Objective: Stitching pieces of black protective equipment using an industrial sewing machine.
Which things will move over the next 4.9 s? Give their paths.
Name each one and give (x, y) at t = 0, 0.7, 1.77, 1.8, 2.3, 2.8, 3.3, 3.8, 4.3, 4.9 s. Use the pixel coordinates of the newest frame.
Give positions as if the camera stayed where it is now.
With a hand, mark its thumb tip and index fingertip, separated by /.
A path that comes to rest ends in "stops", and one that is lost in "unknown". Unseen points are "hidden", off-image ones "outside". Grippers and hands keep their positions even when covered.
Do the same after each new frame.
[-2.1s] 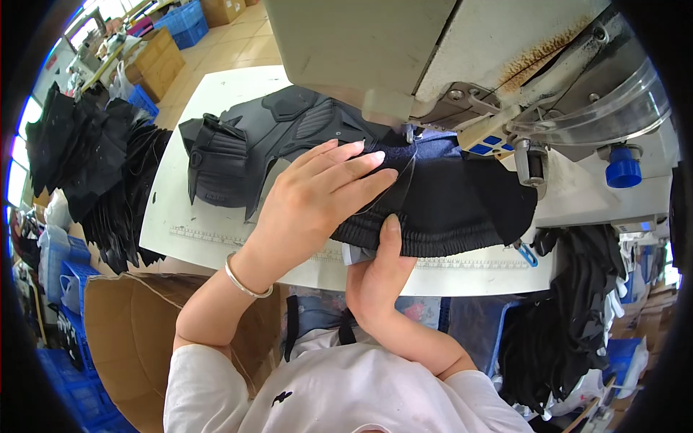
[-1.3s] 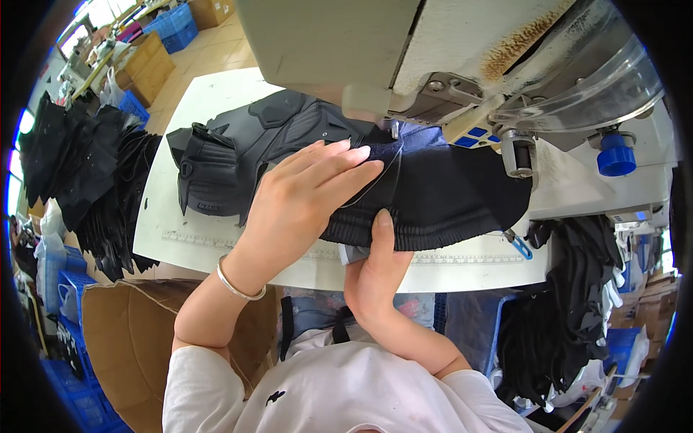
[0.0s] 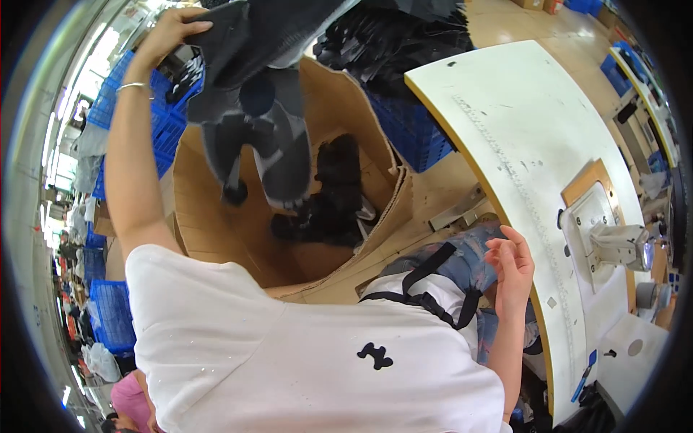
black armor panel with sewn-on cuffed lining: (254, 76) (347, 168) stops
stack of black molded armor panels: outside outside outside outside outside outside outside (497, 28) (543, 127) (558, 106)
left hand: (207, 25)/(209, 19) (266, 76)/(265, 69) outside outside outside outside outside (487, 60)/(476, 57) (529, 175)/(526, 174) (538, 151)/(529, 129)
right hand: (503, 244)/(500, 229) (485, 264)/(483, 255) (502, 275)/(498, 266) (504, 275)/(499, 266) (505, 276)/(501, 265) (500, 280)/(498, 272) (500, 280)/(497, 271) (502, 291)/(501, 280) (506, 301)/(506, 289) outside

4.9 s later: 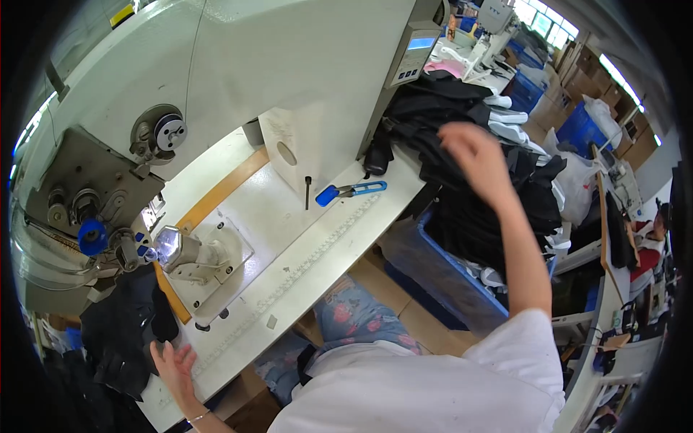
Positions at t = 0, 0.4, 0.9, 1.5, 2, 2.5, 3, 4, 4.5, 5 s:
black molded armor panel: hidden hidden hidden (121, 329) (121, 329) (121, 329) (121, 329) (133, 327) (123, 345) (84, 381)
black fabric lining with elastic cuff: hidden (451, 64) (526, 167) (323, 339) (286, 339) (297, 326) (259, 296) (251, 294) (232, 309) (231, 310)
left hand: (165, 344)/(154, 338) (188, 359)/(181, 351) (387, 316)/(391, 287) (340, 317)/(337, 298) (258, 324)/(259, 328) (267, 309)/(255, 307) (217, 290)/(236, 291) (149, 275)/(124, 259) (105, 304)/(85, 282) unknown
right hand: (452, 144)/(446, 133) (473, 55)/(466, 41) (523, 217)/(520, 204) (334, 387)/(324, 394) (273, 306)/(241, 238) (276, 285)/(282, 268) (206, 246)/(217, 234) (199, 228)/(207, 208) (186, 256)/(182, 236) (186, 254)/(178, 236)

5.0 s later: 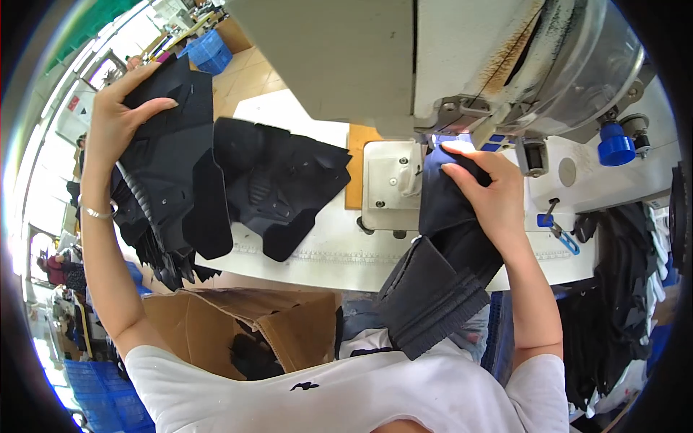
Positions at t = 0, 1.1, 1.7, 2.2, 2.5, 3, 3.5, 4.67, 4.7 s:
black molded armor panel: (168, 173) hidden (322, 267) (345, 257) (344, 256) (341, 254) (343, 252) (337, 255) (337, 255)
black fabric lining with elastic cuff: (446, 249) (447, 243) (461, 248) (471, 247) stops
right hand: (450, 167)/(453, 145) (454, 157)/(453, 138) (449, 171)/(447, 148) (451, 171)/(467, 163) (451, 174)/(466, 152) (454, 175)/(468, 155) (456, 171)/(466, 151) (454, 173)/(456, 147) (454, 170)/(457, 146)

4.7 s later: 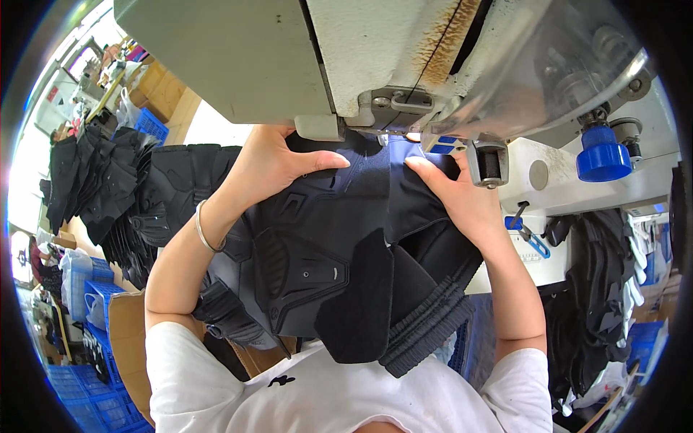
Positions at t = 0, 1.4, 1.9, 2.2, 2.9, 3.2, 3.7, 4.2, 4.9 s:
black molded armor panel: (284, 260) (292, 255) (292, 256) (291, 250) (285, 242) (287, 238) (289, 223) (291, 219) (285, 213)
black fabric lining with elastic cuff: (428, 254) (436, 249) (436, 246) (441, 241) (436, 238) (438, 232) (440, 221) (442, 213) (444, 204)
left hand: (343, 163)/(332, 120) (346, 161)/(336, 129) (348, 158)/(339, 124) (349, 150)/(341, 121) (350, 142)/(336, 131) (350, 140)/(339, 126) (350, 131)/(339, 116) (352, 129)/(345, 110) (334, 123)/(325, 101)
right hand: (412, 171)/(417, 145) (415, 162)/(427, 153) (415, 157)/(430, 153) (421, 154)/(430, 145) (418, 153)/(436, 149) (420, 148)/(438, 146) (423, 144)/(431, 134) (438, 139)/(435, 130) (461, 144)/(474, 129)

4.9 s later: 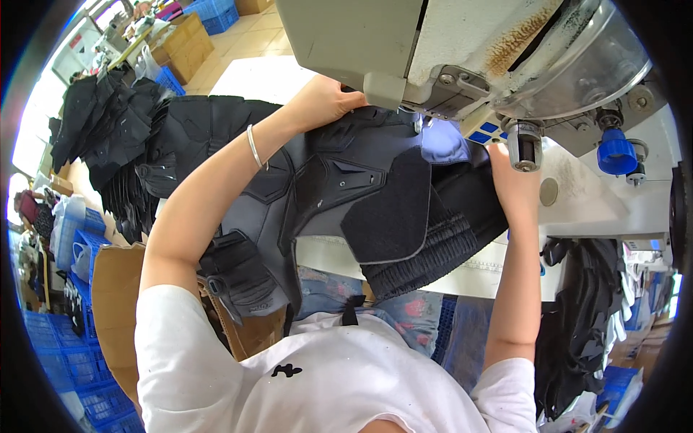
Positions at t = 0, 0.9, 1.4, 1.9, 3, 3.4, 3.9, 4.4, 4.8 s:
black molded armor panel: (309, 182) (336, 208) (321, 188) (298, 155) (317, 180) (314, 183) (321, 175) (317, 150) (313, 156)
black fabric lining with elastic cuff: (460, 206) (472, 214) (493, 179) (472, 200) (472, 205) (477, 198) (483, 190) (471, 192) (473, 190)
left hand: (376, 105)/(369, 84) (409, 252)/(415, 271) (343, 252)/(366, 237) (337, 243)/(334, 230) (385, 236)/(408, 205) (386, 235)/(409, 207) (395, 224)/(417, 195) (373, 192)/(396, 167) (380, 216)/(403, 194)
right hand: (487, 153)/(500, 142) (463, 227)/(443, 215) (447, 225)/(469, 194) (420, 238)/(449, 211) (412, 247)/(435, 220) (418, 248)/(437, 223) (432, 230)/(450, 208) (418, 222)/(442, 199) (421, 229)/(437, 201)

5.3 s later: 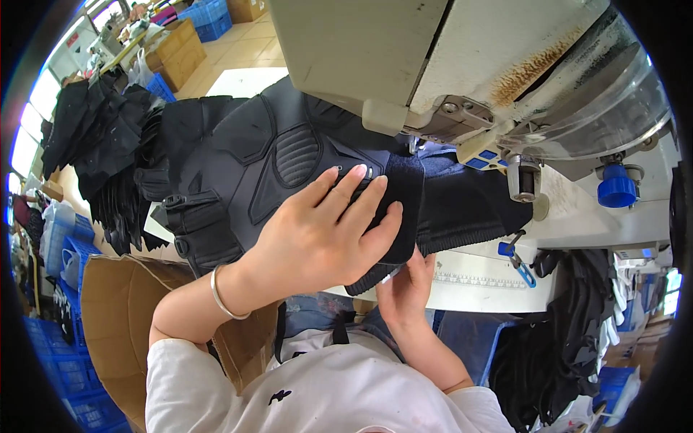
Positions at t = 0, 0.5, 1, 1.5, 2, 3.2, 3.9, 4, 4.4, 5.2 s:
black molded armor panel: (297, 162) (300, 143) (303, 140) (304, 141) (124, 293) hidden hidden hidden hidden hidden
black fabric lining with elastic cuff: (460, 204) (446, 206) (450, 205) (445, 203) (255, 265) hidden hidden hidden hidden hidden
left hand: (365, 229)/(387, 207) (347, 199)/(376, 181) (336, 191)/(374, 176) (339, 196)/(375, 176) (31, 256)/(32, 231) (178, 198)/(184, 176) (243, 172)/(255, 148) (198, 189)/(205, 159) (383, 278)/(402, 275) (568, 351)/(589, 334)
right hand: (408, 243)/(416, 216) (386, 234)/(399, 211) (385, 228)/(406, 209) (384, 231)/(402, 209) (293, 347)/(275, 315) (388, 313)/(382, 302) (625, 248)/(628, 241) (624, 221)/(625, 214) unknown

